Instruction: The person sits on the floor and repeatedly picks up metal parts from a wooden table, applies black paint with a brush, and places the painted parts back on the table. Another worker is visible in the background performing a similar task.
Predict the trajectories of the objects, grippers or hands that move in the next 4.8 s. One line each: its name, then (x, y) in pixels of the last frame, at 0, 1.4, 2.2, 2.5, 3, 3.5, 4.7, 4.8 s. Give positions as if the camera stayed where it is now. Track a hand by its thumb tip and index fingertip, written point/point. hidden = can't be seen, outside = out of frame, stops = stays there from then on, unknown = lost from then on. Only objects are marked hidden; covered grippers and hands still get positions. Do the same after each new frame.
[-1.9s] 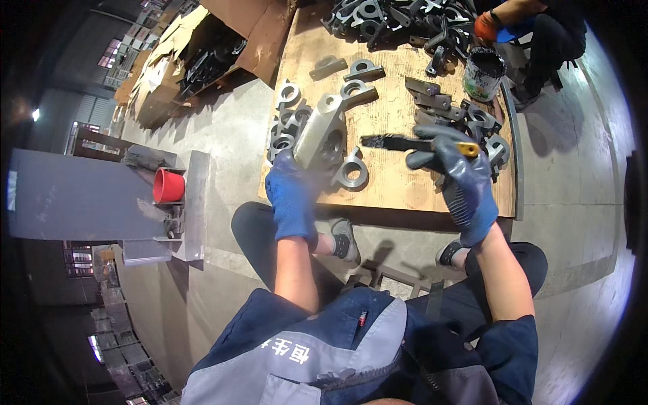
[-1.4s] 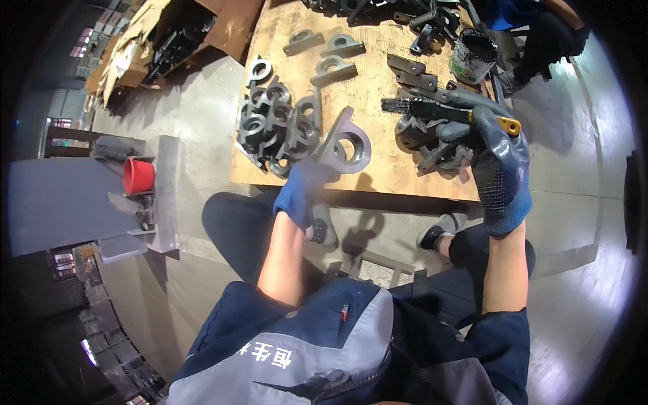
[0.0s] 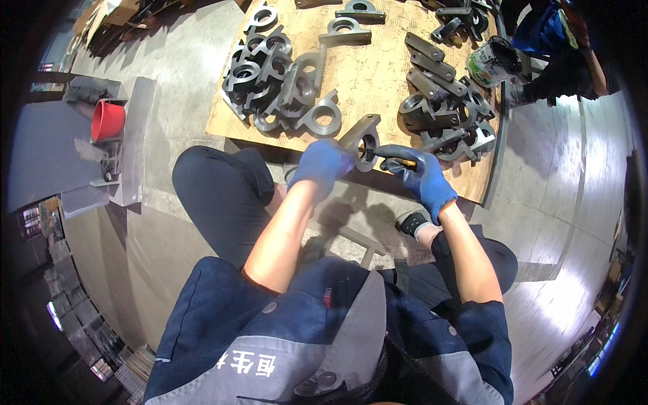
paint brush with black and yellow handle: (390, 157) (498, 106) (519, 67) (523, 68) (519, 79) (519, 63) (487, 134) (483, 125)
grey metal bearing housing: (360, 142) (355, 113) stops
grey metal bearing housing: (344, 32) (344, 32) (342, 30) (357, 31) (364, 52) (359, 30) (361, 52) (367, 53)
left hand: (346, 159)/(338, 161) (349, 127)/(327, 123) (371, 39)/(347, 26) (371, 54)/(366, 51) (368, 76)/(345, 61) (355, 59)/(366, 57) (326, 126)/(331, 96) (328, 130)/(332, 98)
right hand: (389, 167)/(382, 152) (531, 121)/(515, 105) (518, 65)/(515, 60) (522, 70)/(518, 63) (524, 91)/(521, 80) (553, 99)/(538, 78) (498, 173)/(504, 105) (482, 170)/(504, 100)

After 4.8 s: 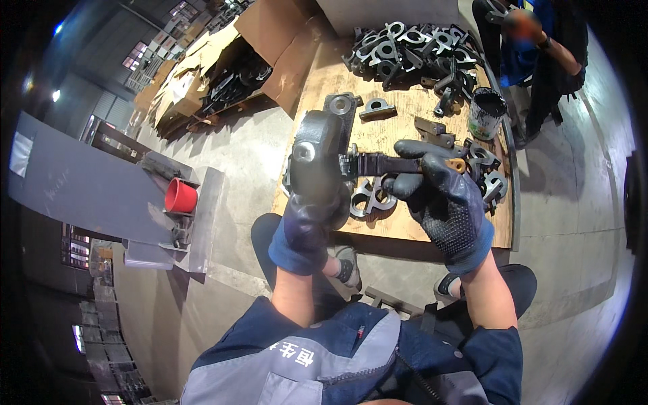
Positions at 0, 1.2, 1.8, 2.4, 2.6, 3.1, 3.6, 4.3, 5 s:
paint brush with black and yellow handle: (400, 164) (399, 159) (395, 153) (406, 167) (408, 161) (399, 157) (456, 147) (486, 129) (492, 143)
grey metal bearing housing: (322, 152) (329, 148) (329, 147) (334, 150) (336, 153) (338, 153) (342, 162) (356, 189) (367, 166)
left hand: (329, 191)/(335, 177) (329, 185)/(339, 166) (330, 187)/(340, 166) (339, 192)/(338, 176) (340, 192)/(338, 174) (341, 190)/(344, 173) (333, 184)/(317, 155) (340, 206)/(334, 176) (362, 182)/(352, 175)
right hand: (411, 190)/(409, 144) (415, 197)/(410, 141) (430, 161)/(397, 144) (436, 184)/(416, 155) (447, 173)/(418, 148) (433, 159)/(401, 147) (486, 153)/(465, 142) (514, 152)/(503, 136) (516, 152)/(504, 144)

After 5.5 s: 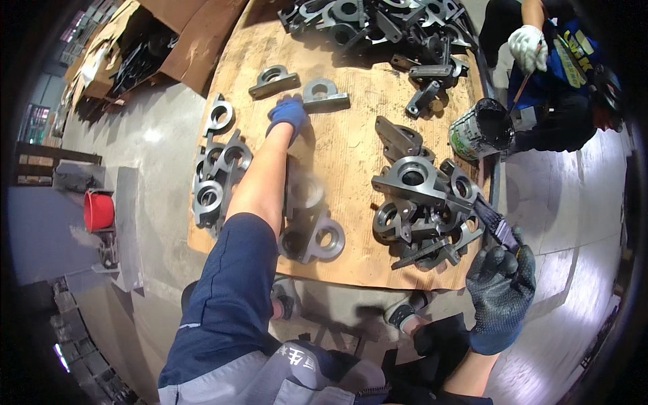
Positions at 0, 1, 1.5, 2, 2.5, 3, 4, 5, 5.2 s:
paint brush with black and yellow handle: (500, 229) (501, 226) (504, 217) (497, 224) (515, 238) (549, 208) (495, 117) (432, 252) (433, 182)
grey metal bearing housing: (322, 97) (334, 140) (301, 189) (245, 220) (232, 189) (226, 187) stops
small metal-frame stool: (342, 341) (342, 341) (342, 341) (342, 341) (342, 341) (339, 345) (300, 309) (288, 303) (288, 303)
left hand: (296, 114)/(293, 99) (335, 145)/(344, 146) (318, 206)/(309, 196) (265, 230)/(258, 218) (250, 208)/(236, 206) (333, 328)/(331, 321) (292, 328)/(297, 325) (283, 263)/(277, 247) (290, 262)/(283, 253)
right hand: (521, 251)/(509, 228) (526, 249)/(513, 227) (528, 253)/(517, 227) (523, 262)/(513, 230) (535, 273)/(528, 246) (566, 241)/(570, 222) (526, 202)/(519, 166) (400, 296)/(459, 215) (476, 244)/(464, 208)

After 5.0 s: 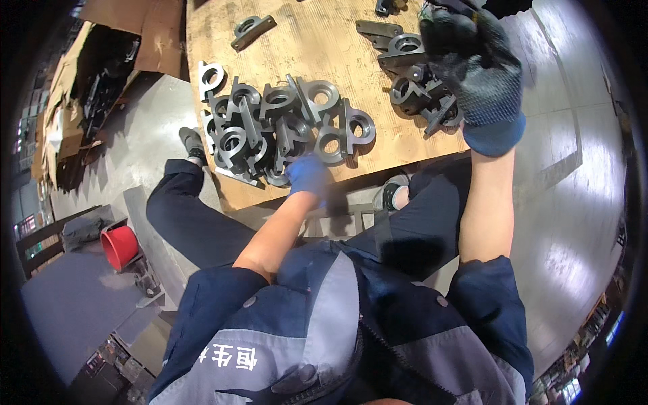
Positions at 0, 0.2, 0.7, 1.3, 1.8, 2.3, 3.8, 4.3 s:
paint brush with black and yellow handle: (456, 6) (433, 5) (456, 24) (453, 22) (429, 17) (423, 38) outside (238, 93)
grey metal bearing housing: (329, 146) (329, 146) (330, 147) (297, 147) (325, 100) (341, 114) stops
grey metal bearing housing: (252, 31) (252, 31) (252, 31) (252, 31) (252, 31) (249, 32) (366, 84) (350, 60)
left hand: (325, 177)/(314, 165) (332, 174)/(322, 169) (331, 172)/(319, 171) (311, 180)/(310, 194) (323, 126)/(316, 129) (246, 53)/(231, 47) (343, 100)/(356, 93) (322, 142)/(322, 107)
right hand: (457, 29)/outside (481, 31)/(459, 11) (475, 52)/(461, 35) (488, 49)/(465, 26) (473, 31)/(446, 12) (460, 37)/(440, 26) outside (258, 128)/(240, 66)

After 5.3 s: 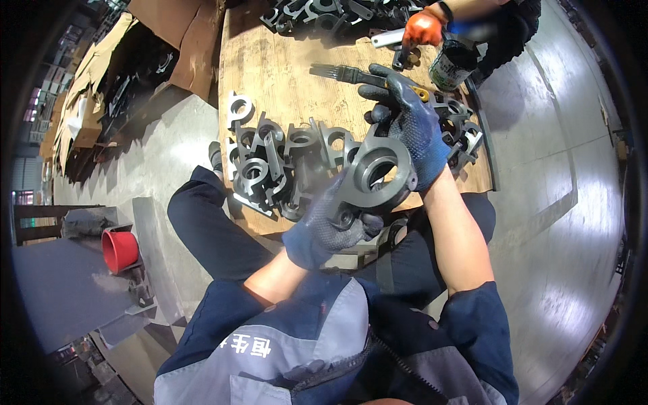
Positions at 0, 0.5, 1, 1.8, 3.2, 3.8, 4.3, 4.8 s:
paint brush with black and yellow handle: (370, 80) (374, 72) (329, 142) (324, 152) (318, 132) (316, 137) (324, 138) (320, 128)
grey metal bearing housing: (377, 174) (295, 165) (254, 158) (249, 158) (253, 148) (249, 145) (251, 150) (255, 149)
left hand: (364, 187)/(377, 178) (287, 172)/(335, 169) (234, 167)/(281, 162) (242, 163)/(288, 165) (240, 155)/(286, 152) (239, 153)/(282, 150) (223, 156)/(284, 161) (227, 154)/(279, 160)
right hand: (401, 81)/(374, 72) (419, 80)/(390, 69) (356, 130)/(332, 124) (340, 164)/(329, 135) (352, 127)/(317, 126) (354, 124)/(311, 128) (356, 128)/(323, 124) (353, 121)/(318, 120)

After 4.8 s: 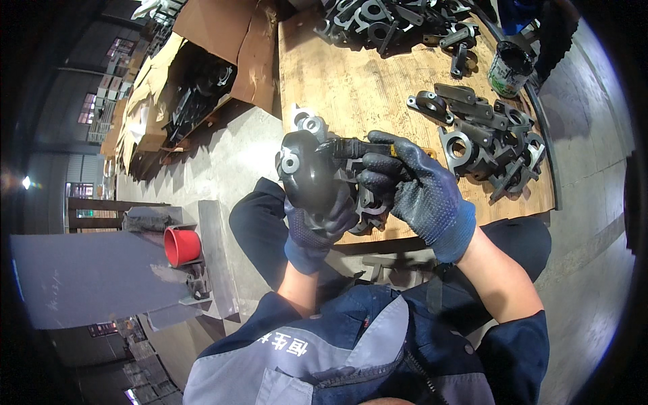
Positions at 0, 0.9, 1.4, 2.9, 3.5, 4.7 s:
paint brush with black and yellow handle: (373, 150) (422, 118) (371, 178) (544, 65) (530, 58) (546, 99)
grey metal bearing housing: (310, 169) (327, 166) (320, 170) (429, 108) stops
grey metal bearing housing: hidden hidden hidden (379, 30) (381, 30) (365, 86)
left hand: (284, 173)/(333, 181) (316, 175)/(312, 153) (334, 189)/(297, 156) (399, 83)/(393, 78) (390, 45)/(397, 28) (364, 103)/(360, 106)
right hand: (404, 143)/(371, 141) (448, 131)/(433, 110) (376, 184)/(365, 168) (551, 67)/(547, 62) (531, 60)/(526, 54) (564, 106)/(555, 99)

